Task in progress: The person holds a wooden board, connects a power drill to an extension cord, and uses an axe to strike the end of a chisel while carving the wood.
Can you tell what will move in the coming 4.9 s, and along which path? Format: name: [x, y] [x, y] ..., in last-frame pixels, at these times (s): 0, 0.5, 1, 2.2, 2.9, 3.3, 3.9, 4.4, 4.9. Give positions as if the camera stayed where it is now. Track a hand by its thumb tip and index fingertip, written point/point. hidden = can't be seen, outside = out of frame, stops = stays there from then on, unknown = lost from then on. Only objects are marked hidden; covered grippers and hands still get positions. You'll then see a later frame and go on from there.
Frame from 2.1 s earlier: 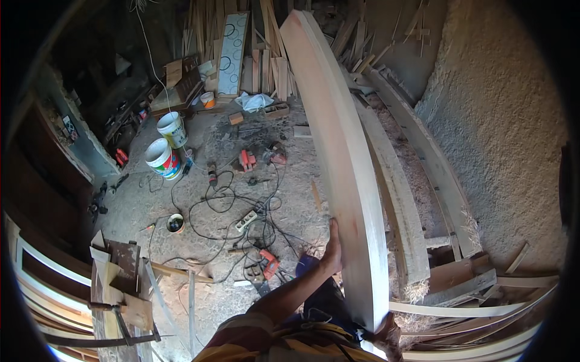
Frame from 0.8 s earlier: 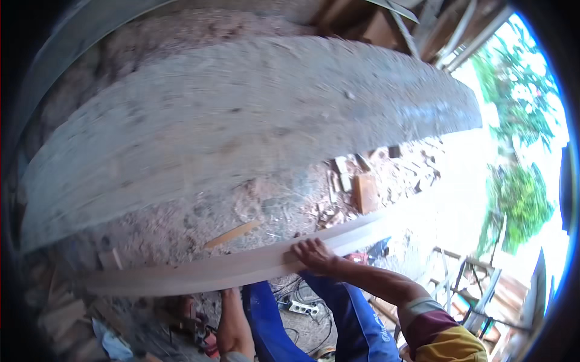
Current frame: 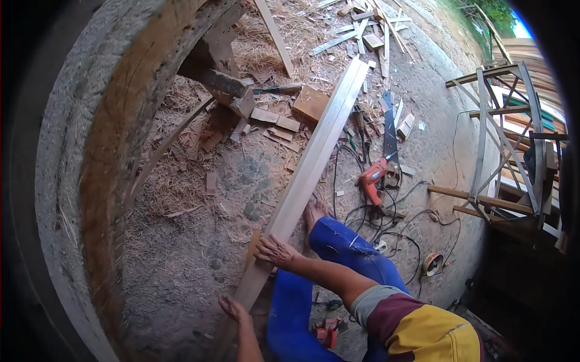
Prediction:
pair of long pale wooden boards: [288, 213] [301, 177] [318, 148] [311, 150] [323, 122] [323, 123] [327, 122] [325, 120] [332, 120]
red power drill: [372, 178] [372, 178] [372, 178] [372, 178] [372, 178] [373, 178] [384, 174] [450, 149] [423, 127]
left hand: [224, 293]/[221, 292] [282, 201]/[271, 196] [325, 175]/[302, 145] [308, 184]/[290, 166] [328, 143]/[313, 114] [323, 144]/[309, 117] [324, 141]/[313, 113] [323, 139]/[313, 112] [339, 110]/[325, 94]
right hand: [271, 255]/[257, 249] [318, 200]/[326, 190] [324, 126]/[355, 121] [297, 156]/[332, 147] [343, 142]/[358, 132] [364, 197]/[380, 180] [377, 192]/[392, 173] [448, 161]/[447, 155] [422, 141]/[423, 128]

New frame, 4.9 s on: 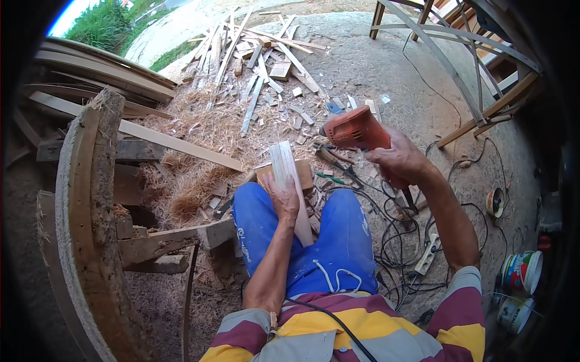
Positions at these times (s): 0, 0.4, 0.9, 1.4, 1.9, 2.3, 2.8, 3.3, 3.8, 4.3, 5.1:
red power drill: [361, 136] [333, 125] [321, 115] [344, 136] [290, 123] [217, 129] [237, 155] [215, 155] [197, 146] [191, 147] [191, 147]
black drill cord with plug: [408, 231] [408, 231] [408, 231] [408, 231] [390, 184] [379, 211] [350, 222] [373, 209] [371, 233] [372, 215] [363, 217]
left hand: [290, 177]/[270, 172] [328, 115]/[327, 98] [296, 90]/[314, 105] [304, 101]/[316, 112] [241, 96]/[259, 101] [179, 113]/[193, 111] [199, 123]/[217, 127] [177, 127]/[195, 131] [165, 123]/[186, 129] [154, 124]/[172, 125] [151, 125]/[168, 123]
right hand: [368, 156]/[363, 135] [340, 146]/[338, 131] [316, 143]/[321, 132] [410, 164]/[404, 144] [408, 194]/[404, 192] [438, 243]/[436, 243] [393, 251]/[396, 242] [393, 243]/[391, 237] [415, 259]/[412, 253] [412, 249]/[410, 239] [398, 245]/[396, 234]

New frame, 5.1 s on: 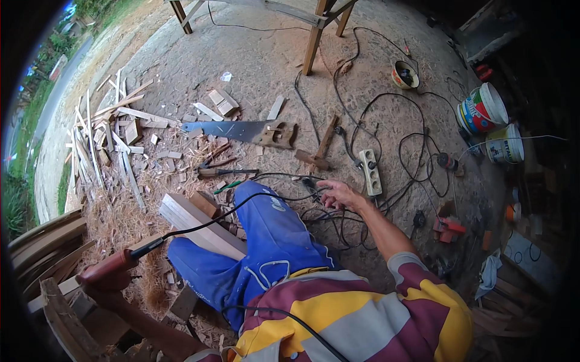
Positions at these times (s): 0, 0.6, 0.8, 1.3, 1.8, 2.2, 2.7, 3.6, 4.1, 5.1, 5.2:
red power drill: [107, 272] [106, 275] [102, 281] [103, 279] [103, 284] [103, 286] [105, 287] [107, 294] [107, 298] [103, 303] [102, 302]
left hand: [77, 281]/[85, 267] [76, 282]/[87, 268] [75, 292]/[83, 276] [77, 287]/[84, 271] [77, 297]/[80, 280] [77, 298]/[81, 280] [81, 299]/[84, 280] [81, 306]/[86, 287] [79, 312]/[85, 291] stops
right hand: [326, 194]/[318, 185] [318, 207]/[312, 205] [317, 222]/[313, 214] [326, 203]/[319, 201] [323, 195]/[314, 194] [325, 191]/[320, 191] [329, 191]/[322, 190] [325, 192]/[318, 190] [330, 186]/[321, 181] [334, 183]/[324, 183] [332, 181]/[322, 180]

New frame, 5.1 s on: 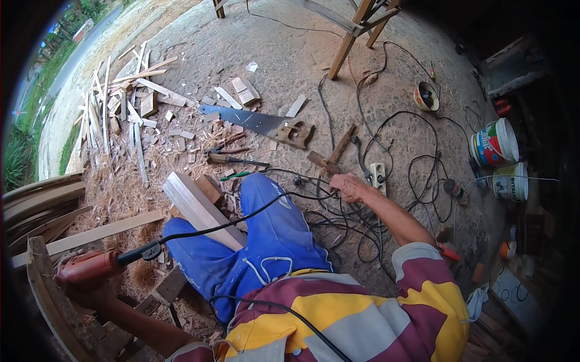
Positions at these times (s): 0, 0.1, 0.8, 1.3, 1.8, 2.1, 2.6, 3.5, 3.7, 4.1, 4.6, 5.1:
red power drill: [89, 270] [88, 268] [89, 260] [62, 246] [56, 234] [56, 236] [58, 244] [66, 255] [67, 252] [68, 253] [69, 256] [70, 258]
black drill cord with plug: [285, 193] [283, 187] [283, 187] [261, 175] [247, 178] [245, 179] [252, 182] [266, 171] [266, 171] [264, 171] [269, 171] [262, 200]
left hand: [59, 277]/[70, 256] [59, 276]/[70, 255] [62, 265]/[68, 246] [35, 256]/[52, 234] [27, 243]/[50, 212] [27, 244]/[46, 213] [28, 253]/[38, 228] [36, 263]/[44, 240] [37, 262]/[45, 238] [38, 264]/[44, 241] [38, 265]/[45, 243] [42, 267]/[48, 246]
right hand: [343, 190]/[333, 188] [341, 188]/[332, 185] [340, 187]/[333, 186] [319, 181]/[312, 176] [302, 185]/[293, 181] [301, 182]/[295, 184] [308, 185]/[300, 182] [317, 176]/[314, 168] [320, 178]/[312, 173] [326, 175]/[312, 172] [332, 171]/[320, 171] [320, 179]/[314, 175]

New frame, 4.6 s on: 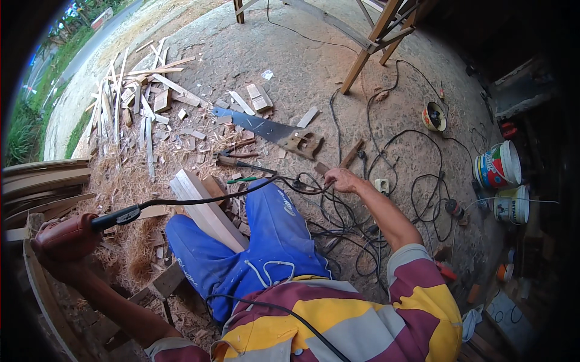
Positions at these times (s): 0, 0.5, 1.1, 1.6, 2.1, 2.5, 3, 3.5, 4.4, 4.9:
red power drill: [69, 238] [70, 241] [71, 243] [73, 251] [80, 229] [83, 235] [84, 243] [85, 241] [91, 233] [95, 228]
black drill cord with plug: [275, 178] [266, 207] [263, 212] [271, 212] [315, 209] [312, 217] [304, 220] stops
left hand: [36, 242]/[46, 222] [39, 245]/[48, 225] [39, 246]/[50, 226] [44, 255]/[55, 235] [81, 210]/[81, 220] [90, 216]/[78, 221] [85, 226]/[66, 225] [58, 244]/[79, 220] [67, 235]/[76, 211] [62, 230]/[83, 206]
right hand: [337, 183]/[325, 182] [324, 190]/[319, 186] [308, 186]/[309, 187] [321, 190]/[324, 193] [363, 233]/[367, 232] [383, 222]/[385, 219] [365, 240]/[368, 240] [322, 238]/[329, 234] [386, 208]/[387, 210] [385, 208]/[386, 209]

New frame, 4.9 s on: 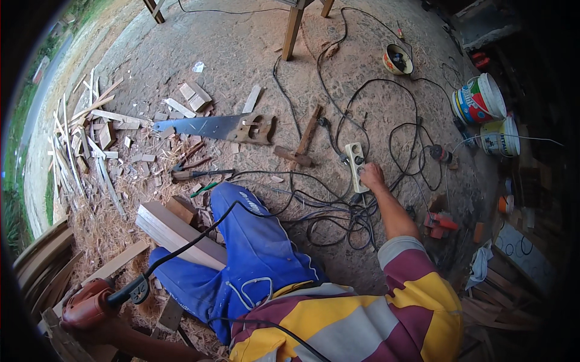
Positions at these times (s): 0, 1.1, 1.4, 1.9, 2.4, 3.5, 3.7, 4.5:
red power drill: [89, 305] [110, 239] [107, 236] [105, 240] [113, 245] [112, 242] [112, 244] [119, 244]
black drill cord with plug: [283, 210] [273, 194] stops
left hand: [68, 321]/[71, 292] [85, 232]/[106, 229] [84, 229]/[105, 222] [82, 237]/[103, 226] [92, 244]/[113, 234] [90, 243]/[112, 234] [90, 244]/[113, 235] [99, 244]/[118, 235]
right hand: [365, 172]/[366, 172] [120, 266]/[94, 225] [118, 261]/[102, 229] [107, 261]/[91, 230] [110, 263]/[104, 234] [112, 258]/[105, 229] [112, 259]/[103, 231] [120, 261]/[107, 230]

